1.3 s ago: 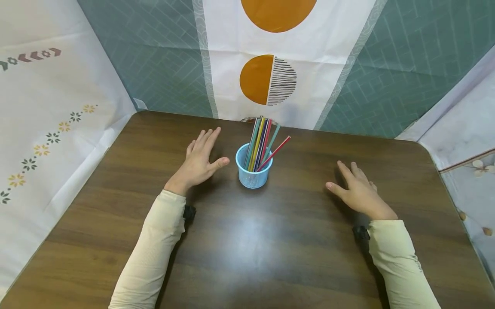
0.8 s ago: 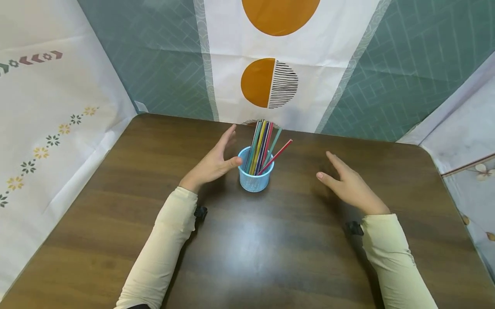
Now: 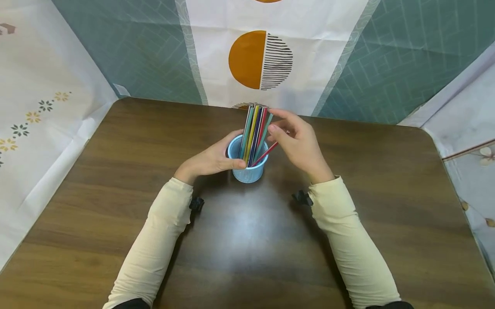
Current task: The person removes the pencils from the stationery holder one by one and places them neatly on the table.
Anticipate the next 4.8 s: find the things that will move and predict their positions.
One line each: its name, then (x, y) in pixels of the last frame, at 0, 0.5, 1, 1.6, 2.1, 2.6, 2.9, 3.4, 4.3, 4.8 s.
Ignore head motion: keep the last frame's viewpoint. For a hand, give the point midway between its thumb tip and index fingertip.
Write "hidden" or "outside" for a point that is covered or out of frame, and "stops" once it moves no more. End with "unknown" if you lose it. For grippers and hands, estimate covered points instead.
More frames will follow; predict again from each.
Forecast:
red pencil: (266, 153) (267, 150) (267, 153) (273, 147) (287, 137) (308, 130) (313, 135) (314, 142) (306, 165) (303, 171)
right hand: (267, 120) (273, 126) (273, 141) (286, 124) (310, 105) (340, 95) (342, 94) (336, 99) (309, 128) (304, 135)

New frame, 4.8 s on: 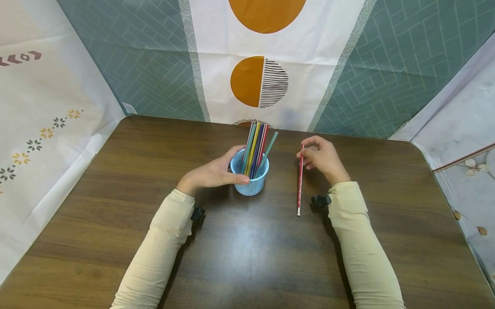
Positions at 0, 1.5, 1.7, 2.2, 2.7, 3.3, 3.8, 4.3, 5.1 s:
red pencil: (300, 180) (295, 195) stops
teal green pencil: (268, 153) (268, 153) (268, 153) (268, 153) (268, 153) (265, 154) (270, 156) (276, 153) (288, 145)
right hand: (301, 148) (292, 165) (292, 167) (290, 166) (279, 151) (270, 141) (277, 140) (289, 133) (311, 125)

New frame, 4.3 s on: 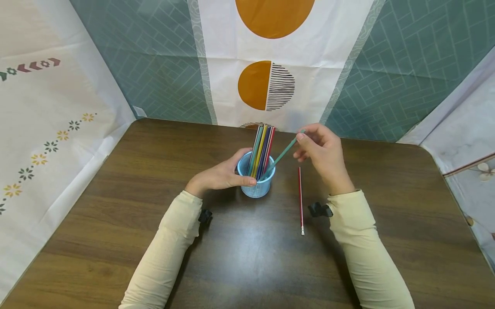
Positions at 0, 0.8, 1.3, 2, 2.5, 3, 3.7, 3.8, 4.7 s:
teal green pencil: (282, 154) (295, 147) (306, 142) (325, 148) (324, 164) (318, 184) (315, 195) (314, 197) (312, 198)
right hand: (296, 135) (318, 127) (331, 122) (340, 122) (326, 133) (315, 149) (308, 166) stops

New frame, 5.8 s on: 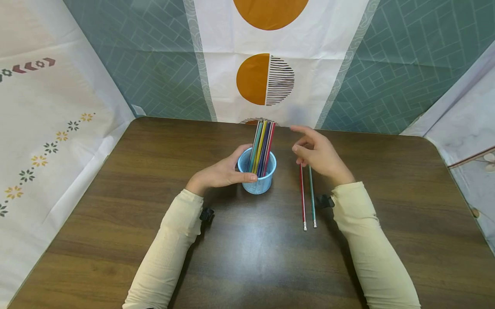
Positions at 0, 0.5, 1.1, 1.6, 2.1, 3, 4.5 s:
red pencil: (269, 146) (269, 146) (276, 155) (277, 154) (278, 151) stops
right hand: (290, 138) (273, 137) (282, 134) (285, 133) (290, 130) (298, 128) (308, 130)

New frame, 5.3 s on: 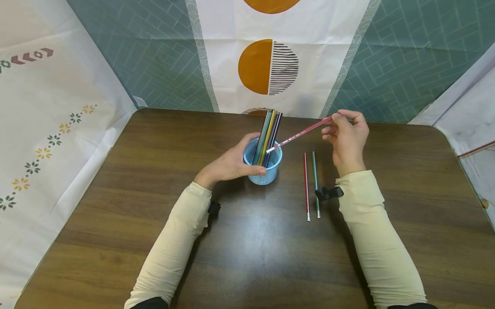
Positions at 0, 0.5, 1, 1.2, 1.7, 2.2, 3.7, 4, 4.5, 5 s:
red pencil: (302, 133) (318, 130) (311, 139) (300, 147) (298, 170) (302, 177) (327, 183) stops
right hand: (335, 112) (351, 109) (334, 113) (321, 118) (303, 134) (303, 139) (320, 151) (319, 152) (318, 152) (298, 125)

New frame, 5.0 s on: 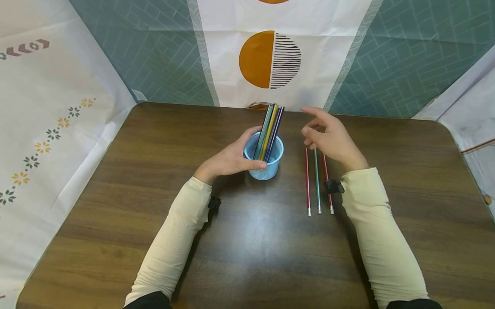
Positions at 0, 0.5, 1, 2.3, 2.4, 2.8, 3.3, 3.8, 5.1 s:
dark blue pencil: (276, 132) (279, 135) (285, 137) (326, 123) (320, 123) (304, 135) (334, 134) (344, 153) (337, 175)
right hand: (300, 120) (284, 117) (294, 114) (354, 94) (347, 96) (323, 106) (346, 99) (344, 117) (330, 146)

